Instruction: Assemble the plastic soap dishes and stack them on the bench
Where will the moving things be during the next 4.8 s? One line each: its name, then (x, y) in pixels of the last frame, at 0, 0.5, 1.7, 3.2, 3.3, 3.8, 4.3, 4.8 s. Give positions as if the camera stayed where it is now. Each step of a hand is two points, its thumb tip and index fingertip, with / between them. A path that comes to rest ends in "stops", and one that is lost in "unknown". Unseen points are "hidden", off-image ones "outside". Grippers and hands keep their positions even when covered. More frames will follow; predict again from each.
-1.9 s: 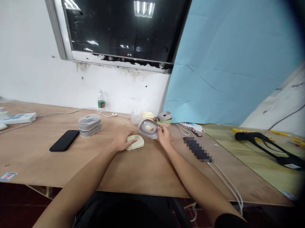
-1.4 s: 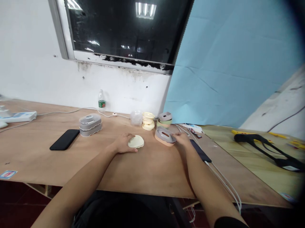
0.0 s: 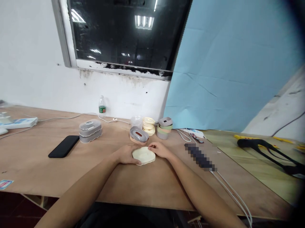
cream soap dish tray: (144, 155) (147, 156) (146, 140) stops
gray soap dish shell: (90, 127) (90, 127) (87, 128) (139, 148) (139, 149) (138, 151) stops
clear plastic lid: (90, 124) (90, 124) (88, 125) (141, 146) (141, 147) (130, 125) (119, 128) (111, 130)
left hand: (141, 163)/(143, 147) (139, 146)/(139, 139) (113, 128)/(111, 124) (139, 157)/(139, 139) (139, 157)/(139, 139) (123, 130)/(124, 129) unknown
right hand: (148, 148)/(148, 149) (150, 151)/(150, 148) (153, 145)/(152, 139) (152, 142)/(151, 140) stops

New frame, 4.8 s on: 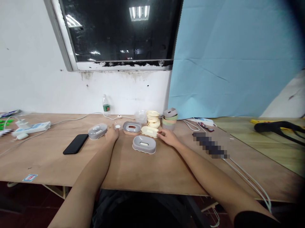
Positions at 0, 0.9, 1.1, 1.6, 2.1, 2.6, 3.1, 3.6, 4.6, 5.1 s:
gray soap dish shell: (144, 144) (144, 144) (147, 140) (148, 130) (139, 127) (131, 124) stops
gray soap dish shell: (98, 132) (98, 132) (98, 132) (98, 132) (98, 132) (98, 132) (98, 132) (98, 132) (100, 133) (109, 134)
cream soap dish tray: hidden hidden hidden (146, 149) (146, 149) (146, 149) (146, 149) (144, 148) (150, 130) (151, 130)
clear plastic lid: (98, 129) (98, 129) (98, 129) (98, 129) (98, 129) (98, 129) (98, 129) (98, 129) (99, 131) (110, 136)
left hand: (118, 128)/(114, 125) (143, 143)/(143, 133) (147, 148)/(148, 134) (138, 132)/(137, 125) unknown
right hand: (158, 134)/(157, 133) (148, 152)/(144, 139) (149, 143)/(147, 136) (161, 127)/(152, 130) (149, 137)/(150, 128) (148, 141)/(148, 138) (146, 151)/(143, 143) (148, 155)/(144, 144) (150, 137)/(152, 130) (153, 136)/(154, 127)

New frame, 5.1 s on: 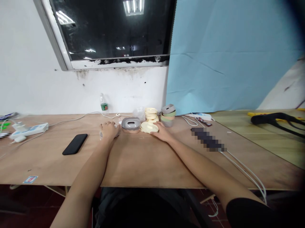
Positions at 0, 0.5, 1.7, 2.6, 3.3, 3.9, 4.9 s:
gray soap dish shell: (108, 133) (122, 142) (138, 148) (138, 148) (137, 148) (144, 132) (144, 129)
clear plastic lid: (109, 135) (121, 140) (143, 130) (111, 122) hidden hidden hidden
left hand: (120, 125)/(115, 125) (130, 131)/(123, 130) (137, 130)/(137, 126) (109, 122)/(105, 122) (121, 122)/(123, 125) (139, 138)/(137, 124) (132, 131)/(134, 125)
right hand: (152, 133)/(153, 123) (152, 132)/(153, 126) (154, 132)/(148, 128) (150, 130)/(149, 130) (143, 156)/(136, 140) (148, 136)/(147, 129) (157, 134)/(149, 127)

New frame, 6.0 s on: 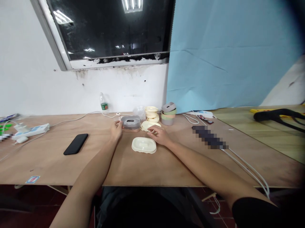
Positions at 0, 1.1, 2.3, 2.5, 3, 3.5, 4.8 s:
cream soap dish tray: (144, 145) (142, 144) (149, 125) stops
left hand: (122, 121)/(121, 122) (136, 130)/(135, 131) (137, 131)/(137, 132) (137, 132)/(137, 132) (139, 138)/(138, 134) stops
right hand: (148, 133)/(147, 131) (146, 152)/(140, 142) (150, 130)/(148, 124) (150, 129)/(148, 124) (148, 134)/(147, 133) (144, 142)/(143, 139) (145, 141)/(144, 138)

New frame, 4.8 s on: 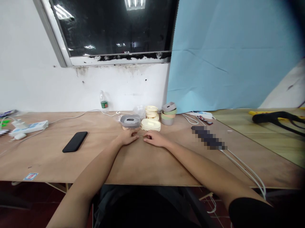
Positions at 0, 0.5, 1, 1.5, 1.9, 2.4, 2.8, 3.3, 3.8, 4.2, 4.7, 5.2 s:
gray soap dish shell: (130, 120) (130, 120) (130, 120) (130, 120) (130, 120) (128, 114) (133, 115) (135, 132) (133, 139) (133, 139) (133, 140) (131, 141)
cream soap dish tray: (151, 124) (149, 124) (150, 124) (145, 125) (135, 142) (135, 143) (135, 143) (135, 143) (133, 146) stops
left hand: (139, 137)/(138, 133) (139, 137)/(138, 134) (139, 137)/(138, 133) (126, 131)/(123, 135) (119, 125)/(117, 119) (124, 123)/(123, 119) (125, 121)/(123, 113) (129, 126)/(130, 128) (129, 132)/(126, 137) (118, 124)/(117, 129) (119, 124)/(118, 122) (118, 124)/(116, 122)
right hand: (145, 140)/(143, 137) (150, 128)/(149, 124) (151, 128)/(155, 121) (146, 135)/(149, 121) (143, 138)/(142, 131) (147, 132)/(146, 125) (151, 127)/(153, 118) (143, 140)/(146, 122) (141, 145)/(139, 136) (141, 147)/(137, 136) (141, 148)/(137, 141) (141, 147)/(133, 140)

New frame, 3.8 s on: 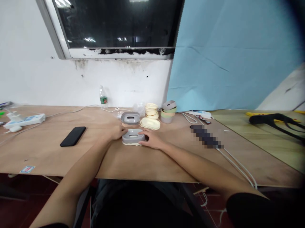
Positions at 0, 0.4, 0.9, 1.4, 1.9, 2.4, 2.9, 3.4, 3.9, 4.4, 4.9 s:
clear plastic lid: hidden hidden (116, 117) (117, 119) (115, 125) (113, 126) (111, 125) stops
left hand: (129, 130)/(125, 134) (118, 121)/(116, 126) (119, 121)/(118, 119) (118, 121)/(116, 119) (121, 128)/(119, 124) (125, 131)/(125, 127) (128, 138)/(130, 132) (127, 144)/(128, 133) (127, 145)/(129, 133) (129, 143)/(130, 131) (118, 133)/(116, 130)
right hand: (140, 143)/(139, 133) (140, 145)/(136, 134) (140, 146)/(136, 139) (140, 145)/(133, 137) (140, 142)/(134, 135) (139, 142)/(134, 137) (140, 142)/(134, 136) (139, 145)/(135, 140) (140, 147)/(134, 139) (139, 143)/(136, 130) (139, 144)/(136, 130)

